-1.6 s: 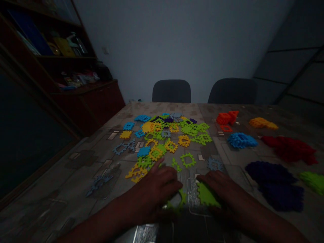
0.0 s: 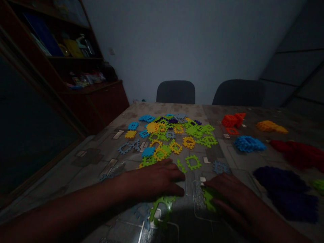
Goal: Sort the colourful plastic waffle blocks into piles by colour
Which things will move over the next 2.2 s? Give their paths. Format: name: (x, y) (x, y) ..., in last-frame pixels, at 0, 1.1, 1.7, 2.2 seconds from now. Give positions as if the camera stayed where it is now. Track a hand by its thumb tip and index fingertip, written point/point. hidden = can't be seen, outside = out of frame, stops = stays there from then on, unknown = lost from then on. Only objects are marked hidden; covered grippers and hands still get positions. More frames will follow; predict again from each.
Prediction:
left hand: (175, 192)/(184, 196) (157, 204)/(160, 200) (161, 232)/(170, 208) (154, 223)/(174, 201)
right hand: (215, 199)/(202, 187) (216, 198)/(202, 189) (221, 199)/(206, 186) (229, 217)/(208, 183)

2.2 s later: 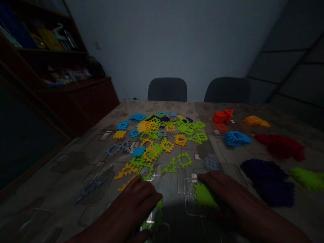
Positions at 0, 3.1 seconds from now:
stack of solid green square blocks: (205, 195) outside
right hand: (218, 211)/(199, 180) (309, 172)/(292, 160)

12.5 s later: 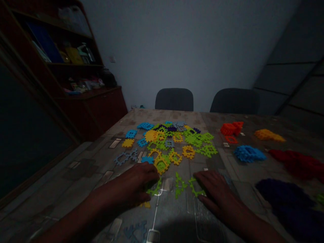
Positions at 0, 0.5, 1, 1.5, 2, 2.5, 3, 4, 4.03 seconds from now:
green square frame block: (197, 186) (198, 200) (197, 201) (199, 205) (202, 209) (177, 208) (171, 211) (193, 218) (192, 218)
green square frame block: (154, 186) (158, 185) (156, 190) (162, 198) (169, 205) (170, 206) hidden hidden hidden
solid blue square block: (147, 160) (147, 160) (147, 160) (147, 160) (147, 160) (144, 160) (142, 164) (135, 156) (134, 156)
left hand: (147, 196)/(161, 183) (155, 191)/(163, 177) (149, 194)/(166, 184) (156, 203)/(167, 191) (141, 161)/(147, 155) (138, 164)/(144, 157) (141, 173)/(150, 159) (135, 155)/(140, 154) (138, 157)/(142, 155)
right hand: (203, 194)/(194, 177) (201, 213)/(193, 186) (200, 216)/(195, 193) (204, 221)/(194, 198) (208, 222)/(195, 197) (179, 217)/(166, 193) (170, 209)/(163, 198) (191, 216)/(186, 209) (191, 216)/(186, 209)

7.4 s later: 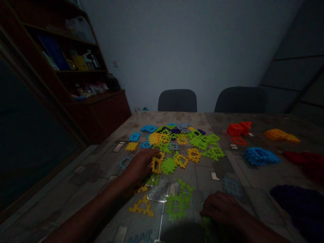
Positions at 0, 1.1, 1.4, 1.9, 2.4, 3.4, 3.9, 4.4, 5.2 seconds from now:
green square frame block: (210, 225) (213, 231) (214, 232) (212, 233) (214, 230) (216, 232) stops
green window square block: hidden (176, 209) (177, 211) (179, 215) (182, 222) (182, 222) (182, 222) hidden hidden
green window square block: (215, 153) (215, 153) (215, 153) (215, 153) (215, 153) (216, 154) (180, 198) (181, 223) (182, 224)
left hand: (150, 164)/(160, 153) (169, 226)/(178, 202) (168, 228)/(178, 197) (169, 236)/(176, 213) (162, 179)/(167, 179) (220, 156)/(214, 150) (177, 208)/(183, 190) (176, 234)/(190, 212) (181, 242)/(188, 205)
right hand: (203, 214)/(201, 213) (217, 223)/(202, 212) (219, 229)/(201, 210) (210, 214)/(205, 215) (208, 212)/(206, 212) (222, 221)/(209, 209) (225, 236)/(209, 211) outside/(211, 217) outside/(210, 218)

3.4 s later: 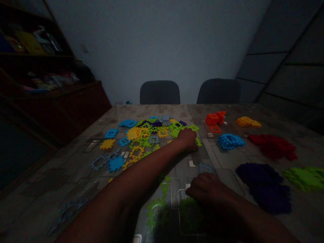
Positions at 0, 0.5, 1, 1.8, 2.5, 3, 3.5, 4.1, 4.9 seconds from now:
green square frame block: (191, 213) (191, 213) (192, 212) (191, 213) (192, 219) outside outside outside outside
green window square block: (195, 143) (157, 190) (157, 213) (159, 213) (159, 197) (264, 202) outside (314, 208) (317, 198)
left hand: (198, 145)/(193, 140) (153, 200)/(159, 182) (151, 225)/(164, 202) (156, 230)/(163, 196) (155, 205)/(159, 181) (267, 211)/(286, 189) outside outside outside
right hand: (197, 202)/(186, 194) (198, 214)/(186, 196) (205, 224)/(185, 201) (201, 224)/(185, 202) (196, 218)/(196, 209) outside outside outside outside

